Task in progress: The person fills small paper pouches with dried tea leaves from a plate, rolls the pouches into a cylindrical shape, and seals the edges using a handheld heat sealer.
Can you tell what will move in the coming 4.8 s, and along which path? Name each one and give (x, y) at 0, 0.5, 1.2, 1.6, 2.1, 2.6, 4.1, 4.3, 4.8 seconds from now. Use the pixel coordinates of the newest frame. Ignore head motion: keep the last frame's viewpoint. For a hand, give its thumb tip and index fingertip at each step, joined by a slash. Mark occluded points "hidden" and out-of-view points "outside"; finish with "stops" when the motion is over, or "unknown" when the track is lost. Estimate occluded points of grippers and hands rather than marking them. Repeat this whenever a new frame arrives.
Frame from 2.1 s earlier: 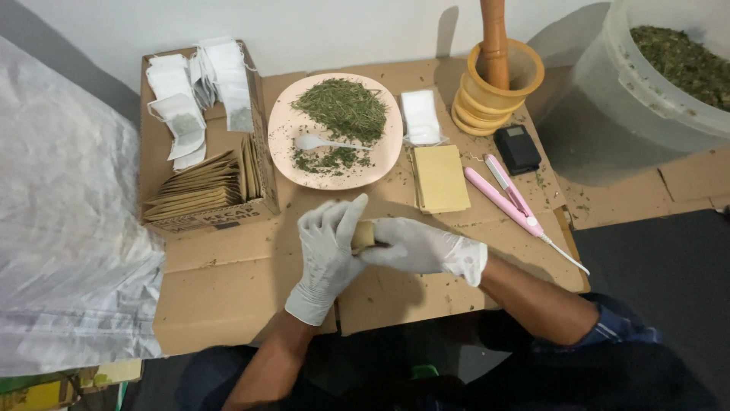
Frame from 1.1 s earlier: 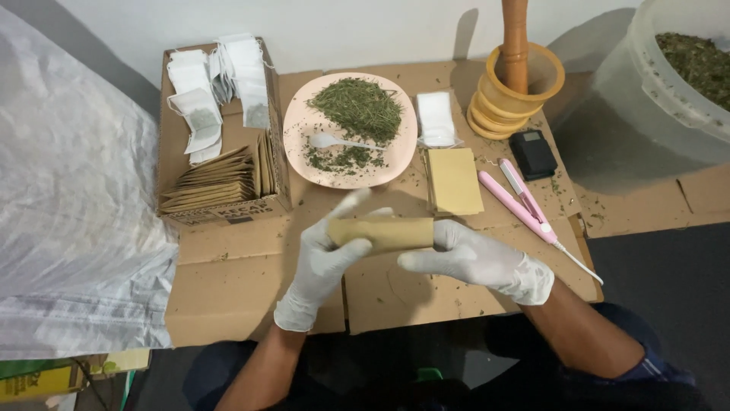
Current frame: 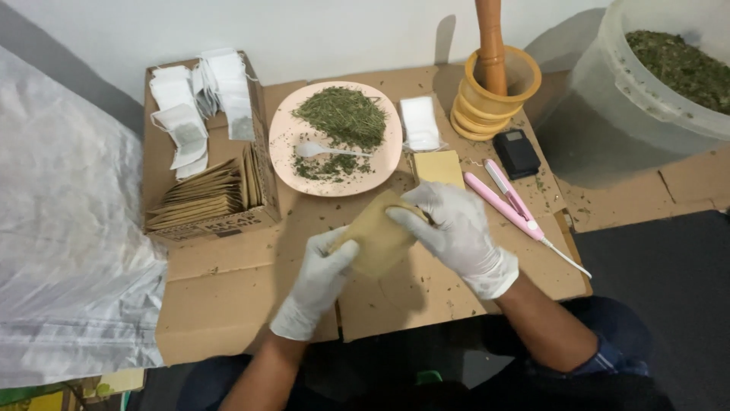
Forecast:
brown paper pouch: (380, 233) (390, 239) (388, 278) (379, 283) (397, 244) (394, 234) (396, 245) (395, 247) hidden
pink handheld heat sealer: (508, 202) (508, 202) (508, 202) (508, 202) (508, 202) (507, 198) (426, 227) (426, 227) (411, 245)
left hand: (362, 241)/(372, 231) (372, 248)/(375, 227) (371, 244)/(378, 236) (371, 246)/(378, 240) (381, 249)/(390, 240) (379, 243)/(385, 236) (379, 242)/(385, 234) (379, 243)/(384, 233) (393, 265)/(385, 209)
right hand: (392, 212)/(400, 205) (403, 223)/(402, 218) (392, 237)/(386, 238) (395, 250)/(389, 248) (433, 223)/(432, 205) (491, 218)/(516, 199) (439, 248)/(423, 211) (438, 247)/(421, 213) (425, 260)/(408, 228)

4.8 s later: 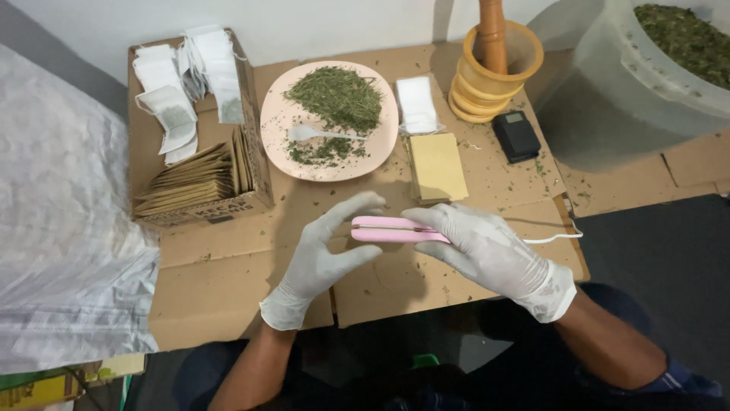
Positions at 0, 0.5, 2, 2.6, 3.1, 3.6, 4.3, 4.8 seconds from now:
pink handheld heat sealer: (405, 231) (396, 233) (396, 199) (394, 202) (395, 204) (396, 206) (397, 211) (397, 213)
left hand: (386, 252)/(378, 194) (380, 248)/(374, 220) (379, 214)/(380, 186) (378, 212)/(380, 187) (381, 214)/(382, 189) (380, 214)/(381, 192) (380, 223)/(383, 197) (381, 227)/(382, 204)
right hand: (420, 246)/(402, 214) (414, 245)/(396, 216) (404, 210)/(395, 185) (401, 216)/(388, 186) (399, 214)/(385, 187) (397, 214)/(384, 190) (400, 224)/(388, 198) (402, 229)/(390, 201)

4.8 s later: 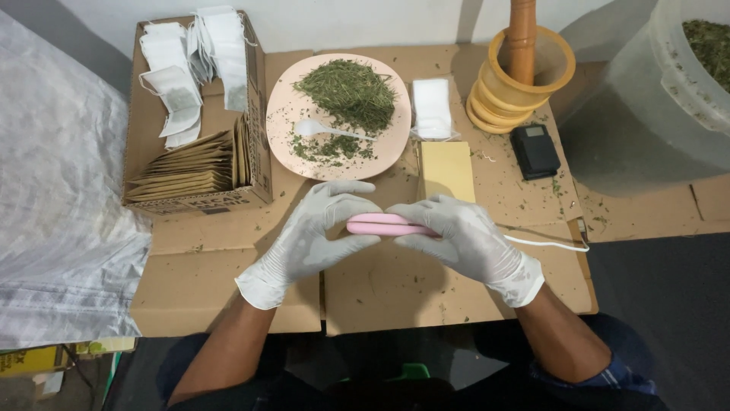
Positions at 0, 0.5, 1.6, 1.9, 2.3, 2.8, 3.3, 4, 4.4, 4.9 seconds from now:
pink handheld heat sealer: (397, 225) (395, 226) (394, 226) (397, 216) (412, 199) (411, 194) stops
left hand: (379, 239)/(382, 215) (379, 236)/(378, 216) (375, 237)/(375, 216) (379, 227)/(384, 205) (363, 207)/(378, 193) (355, 205)/(372, 190) (362, 203)/(377, 185) stops
right hand: (401, 242)/(391, 211) (393, 244)/(386, 213) (388, 245)/(381, 215) (393, 237)/(386, 206) (410, 213)/(411, 181) stops

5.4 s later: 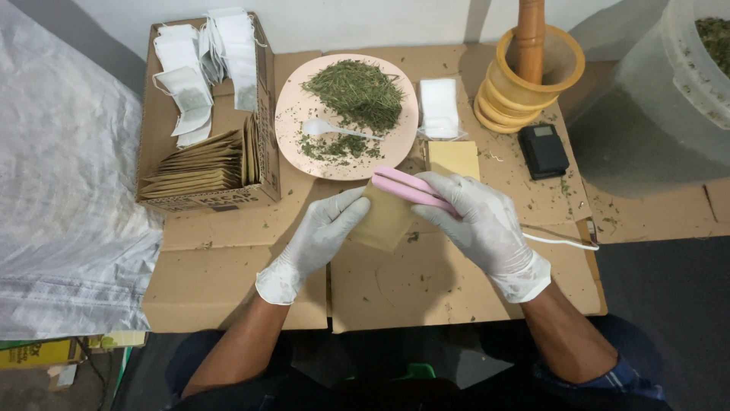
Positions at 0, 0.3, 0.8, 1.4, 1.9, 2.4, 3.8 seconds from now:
brown paper pouch: (384, 217) (384, 219) (233, 147) (213, 125) (233, 126) (238, 130) (239, 153)
pink handheld heat sealer: (419, 191) (419, 191) (548, 142) (531, 177) (526, 180) (520, 181) (512, 182)
left hand: (369, 203)/(385, 183) (370, 201)/(386, 185) (193, 147)/(175, 194) (191, 118)/(192, 90) (222, 130)/(220, 119) (228, 134)/(225, 105) (186, 187)/(203, 190)
right hand: (417, 210)/(416, 176) (417, 213)/(416, 174) (534, 165)/(558, 130) (517, 193)/(546, 187) (509, 195)/(538, 181) (503, 197)/(533, 185) (499, 196)/(531, 190)

